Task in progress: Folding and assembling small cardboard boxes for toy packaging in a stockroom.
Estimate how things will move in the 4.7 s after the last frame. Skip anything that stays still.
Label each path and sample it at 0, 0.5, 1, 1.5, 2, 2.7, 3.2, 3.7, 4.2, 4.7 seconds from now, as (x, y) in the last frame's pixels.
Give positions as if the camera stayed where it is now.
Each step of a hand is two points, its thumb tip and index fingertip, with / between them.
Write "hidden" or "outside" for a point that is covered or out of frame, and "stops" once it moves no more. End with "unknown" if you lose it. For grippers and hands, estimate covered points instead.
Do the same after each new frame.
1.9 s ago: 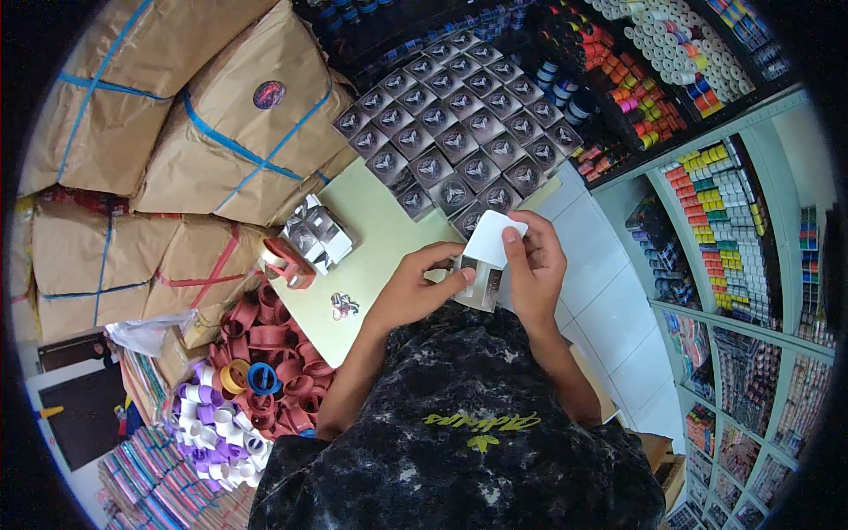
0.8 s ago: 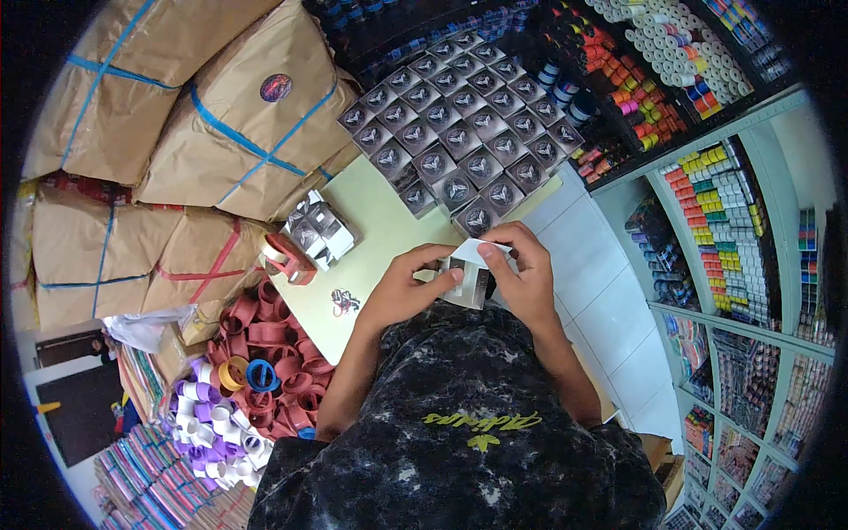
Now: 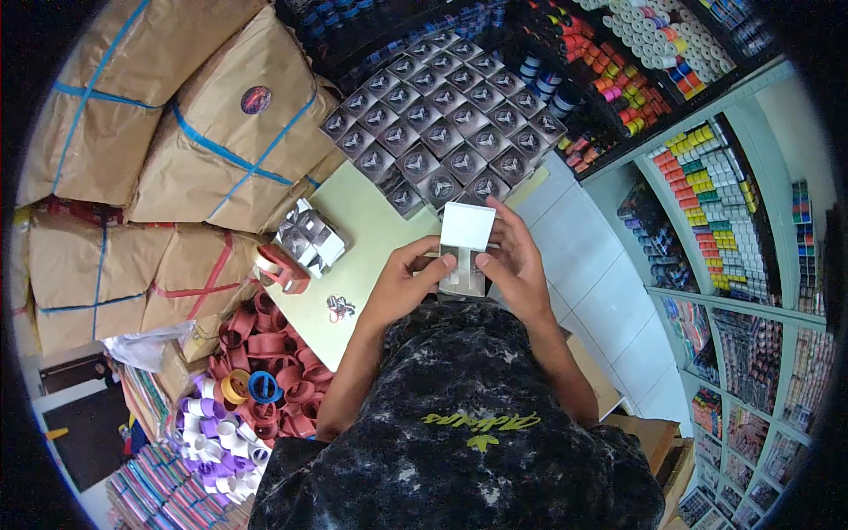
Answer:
left hand: (452, 263)/(457, 251) (462, 263)/(467, 246) (481, 273)/(480, 225) (483, 262)/(485, 233) (473, 243)/(481, 237) (475, 250)/(480, 238) (477, 249)/(478, 234) (475, 251)/(476, 236) stops
right hand: (478, 254)/(488, 208) (493, 264)/(483, 246) (510, 260)/(508, 240) (497, 270)/(499, 239) (496, 257)/(498, 226) (493, 267)/(496, 243) (496, 265)/(495, 237) (494, 262)/(497, 237) (494, 267)/(497, 248) (491, 261)/(491, 238)

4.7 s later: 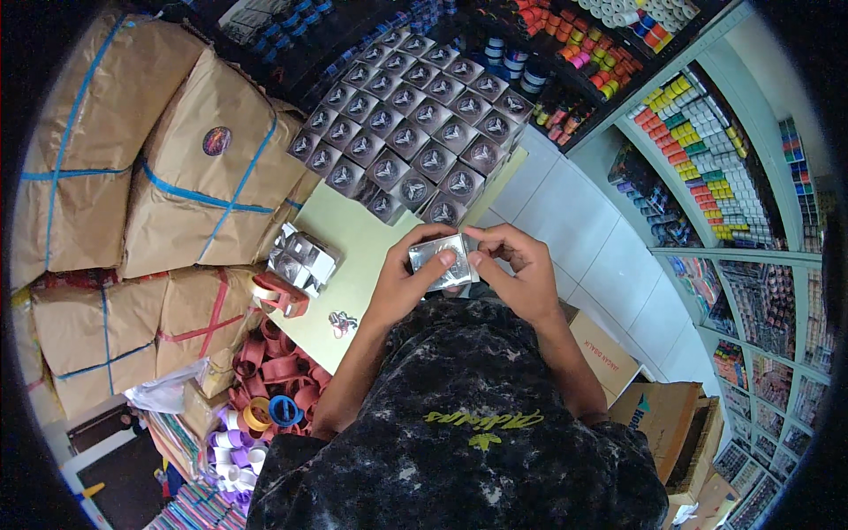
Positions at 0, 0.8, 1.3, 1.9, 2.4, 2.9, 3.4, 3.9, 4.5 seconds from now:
small silver-black cardboard box: (441, 262) (456, 244) (439, 259) (416, 258) (385, 246) (376, 255) (373, 251) (384, 222) (386, 198)
left hand: (449, 252)/(451, 235) (443, 277)/(424, 209) (437, 303)/(420, 228) (416, 301)/(384, 226) (392, 282)/(346, 228) (385, 293)/(341, 250) (384, 281)/(348, 251) (394, 246)/(360, 224) (395, 229)/(362, 206)
right hand: (473, 257)/(468, 234) (462, 278)/(480, 205) (455, 294)/(451, 224) (431, 292)/(418, 218) (414, 283)/(392, 216) (400, 268)/(384, 230) (405, 275)/(398, 244) (402, 253)/(404, 234) (398, 235)/(400, 214)

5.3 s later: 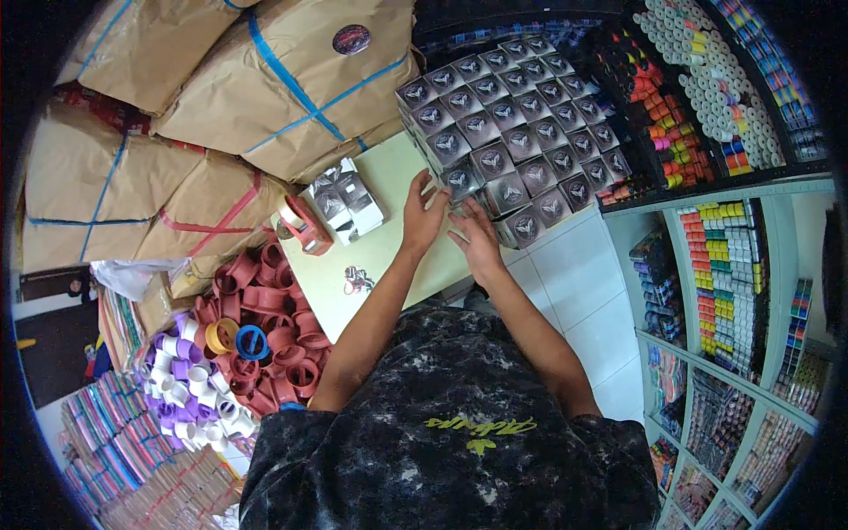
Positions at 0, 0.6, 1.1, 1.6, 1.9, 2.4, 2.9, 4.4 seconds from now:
left hand: (448, 195)/(428, 170) (447, 172)/(427, 155) (449, 174)/(428, 157) (450, 172)/(422, 151) (450, 181)/(420, 160) (444, 199)/(426, 177) (414, 217)/(401, 198) (347, 217)/(316, 204)
right hand: (462, 218)/(468, 200) (462, 217)/(467, 200) (461, 217)/(468, 200) (462, 219)/(465, 200) (464, 219)/(464, 201) (461, 220)/(464, 199) (458, 223)/(455, 208) (366, 209)/(367, 193)

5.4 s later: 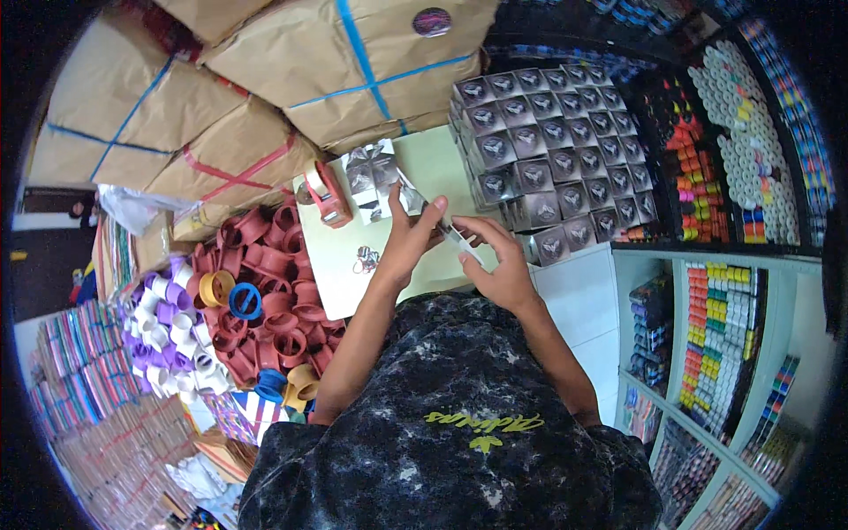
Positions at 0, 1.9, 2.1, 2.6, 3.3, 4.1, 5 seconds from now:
silver-black cardboard box blank with flaps: (435, 220) (538, 278) (541, 288) (543, 288) (549, 275) (550, 282) (571, 295)
left hand: (438, 200)/(399, 188) (520, 282)/(513, 259) (529, 293)/(523, 285) (529, 281)/(523, 276) (542, 298)/(532, 231) (538, 286)/(533, 249) (535, 303)/(545, 241)
right hand: (466, 250)/(458, 222) (539, 295)/(551, 256) (540, 285)/(543, 266) (544, 287)/(557, 262) (554, 292)/(562, 254) (555, 296)/(570, 281) (572, 288)/(589, 259)

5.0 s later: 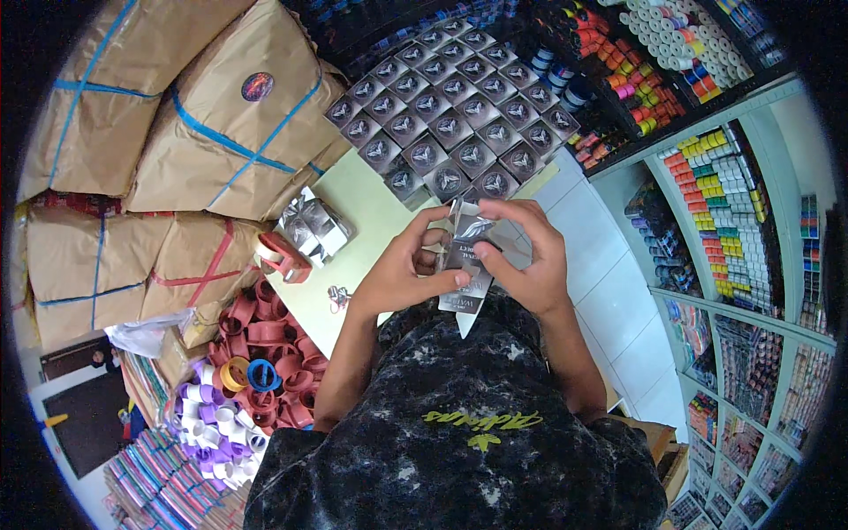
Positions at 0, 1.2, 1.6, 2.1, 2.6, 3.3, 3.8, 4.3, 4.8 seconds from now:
silver-black cardboard box blank with flaps: (469, 256) (464, 245) (467, 246) (466, 250) (472, 264) (473, 269) (464, 278) (458, 276) (457, 296)
left hand: (463, 276)/(452, 211) (460, 282)/(442, 202) (460, 288)/(449, 205) (449, 284)/(445, 209) (446, 297)/(457, 220) (463, 300)/(470, 230) (451, 268)/(468, 238) (436, 268)/(459, 236) (443, 278)/(467, 224)
right hand: (486, 246)/(488, 209) (507, 257)/(499, 233) (488, 277)/(491, 268) (499, 247)/(504, 226) (498, 229)/(496, 216) (509, 260)/(503, 242) (509, 241)/(510, 211) (484, 263)/(486, 218) (479, 275)/(468, 258)

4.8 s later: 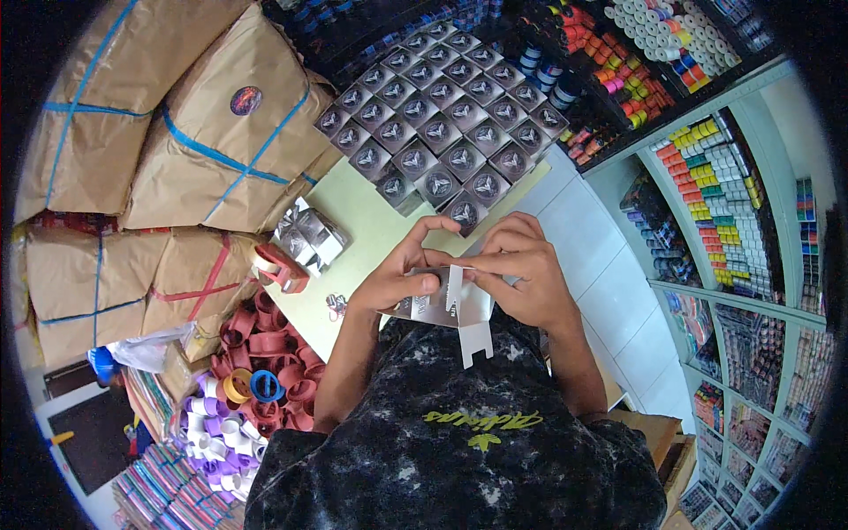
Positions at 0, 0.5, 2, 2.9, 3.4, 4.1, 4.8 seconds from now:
silver-black cardboard box blank with flaps: (450, 299) (438, 239) (446, 230) (447, 243) (442, 235) (449, 237) (414, 228)
left hand: (435, 283)/(458, 228) (411, 227)/(428, 200) (431, 224)/(453, 217) (415, 219)/(459, 210) (395, 211)/(461, 208) (414, 214)/(472, 216) (366, 212)/(426, 199)
right hand: (472, 278)/(460, 262) (507, 233)/(507, 203) (478, 244)/(497, 232) (480, 246)/(488, 239) (454, 285)/(451, 258) (449, 280)/(452, 264) (471, 252)/(491, 219)

